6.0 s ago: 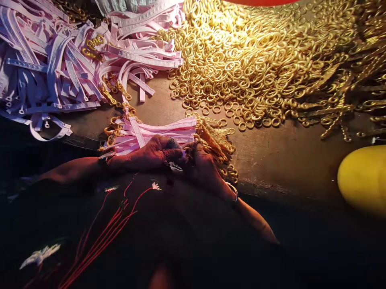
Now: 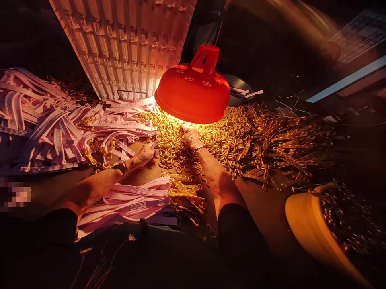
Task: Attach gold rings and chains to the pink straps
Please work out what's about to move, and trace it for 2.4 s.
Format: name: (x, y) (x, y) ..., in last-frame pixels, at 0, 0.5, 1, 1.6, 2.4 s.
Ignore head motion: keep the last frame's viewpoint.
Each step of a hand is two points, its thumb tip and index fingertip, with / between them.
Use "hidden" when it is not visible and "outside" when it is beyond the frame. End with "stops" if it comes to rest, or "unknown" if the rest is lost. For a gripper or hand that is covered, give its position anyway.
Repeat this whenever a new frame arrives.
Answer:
pink strap: hidden (150, 160) (154, 166) (160, 154) (159, 156)
gold ring: (185, 128) (185, 139) (170, 151) (171, 151) (174, 152)
right hand: (185, 133)/(181, 130) (181, 138)/(179, 139) (172, 151)/(168, 148) (172, 152)/(176, 158) (176, 152)/(173, 150)

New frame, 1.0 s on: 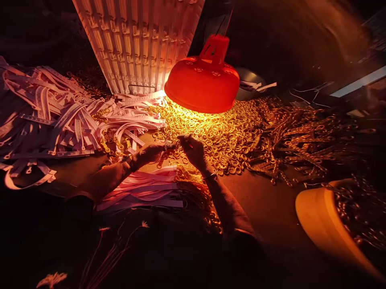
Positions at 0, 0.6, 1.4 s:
pink strap: (163, 153) (168, 144) (168, 145)
right hand: (180, 140)/(176, 138) (180, 141)/(184, 148) (184, 141)/(181, 140)

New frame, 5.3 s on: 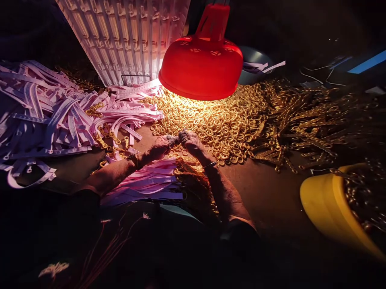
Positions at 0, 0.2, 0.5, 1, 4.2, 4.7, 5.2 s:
pink strap: (170, 140) (169, 137) (169, 135) (164, 187) hidden hidden hidden
pink strap: hidden hidden hidden hidden hidden (157, 128) (156, 140)
gold chain: hidden hidden hidden hidden (246, 142) (172, 132) (159, 148)
gold ring: (178, 138) (176, 135) (178, 136) (174, 188) hidden hidden hidden
right hand: (178, 131)/(182, 140) (177, 126)/(180, 137) (173, 140)/(178, 143) (169, 195)/(175, 194) (240, 140)/(237, 143) (167, 133)/(170, 134) (191, 112)/(191, 115)

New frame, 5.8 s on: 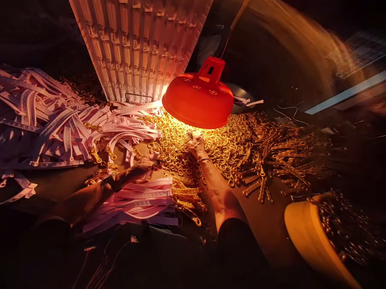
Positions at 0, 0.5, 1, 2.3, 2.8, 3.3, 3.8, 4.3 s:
pink strap: (157, 161) (159, 162) (170, 166) hidden (166, 157) (166, 163) (166, 160) (167, 181)
gold chain: (161, 166) (163, 165) (175, 167) hidden (173, 156) (173, 160) (173, 161) (173, 183)
gold ring: (191, 135) (177, 159) (178, 164) (187, 150) (181, 154) (175, 157) (174, 158) hidden
right hand: (189, 135)/(188, 137) (179, 158)/(178, 159) (173, 167)/(173, 169) (195, 139)/(196, 140) unknown

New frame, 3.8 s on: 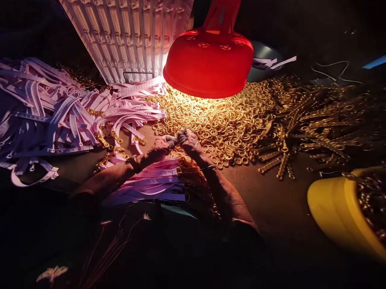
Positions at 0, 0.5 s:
pink strap: (171, 140) (170, 160)
gold chain: (177, 140) (176, 161)
left hand: (181, 142)/(175, 143) (175, 155)/(166, 158)

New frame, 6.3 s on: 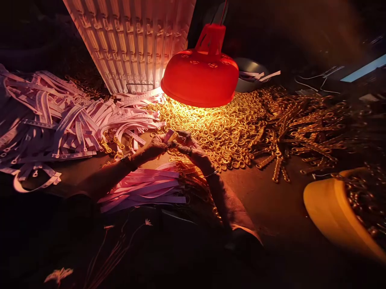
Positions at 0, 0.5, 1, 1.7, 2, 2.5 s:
pink strap: (168, 137) (165, 136) (162, 144) (162, 136) (158, 139) (163, 137)
gold chain: (176, 140) (174, 142) (169, 145) (169, 144) (163, 146) (170, 144)
left hand: (177, 144)/(167, 147) (175, 143)/(164, 144) (172, 145)/(162, 148) (174, 142)/(165, 145) (167, 143)/(160, 147) (172, 141)/(169, 146)
right hand: (177, 147)/(176, 134) (175, 142)/(175, 143) (173, 140)/(172, 139) (175, 140)/(174, 136) (184, 134)/(180, 130) (172, 137)/(171, 138)

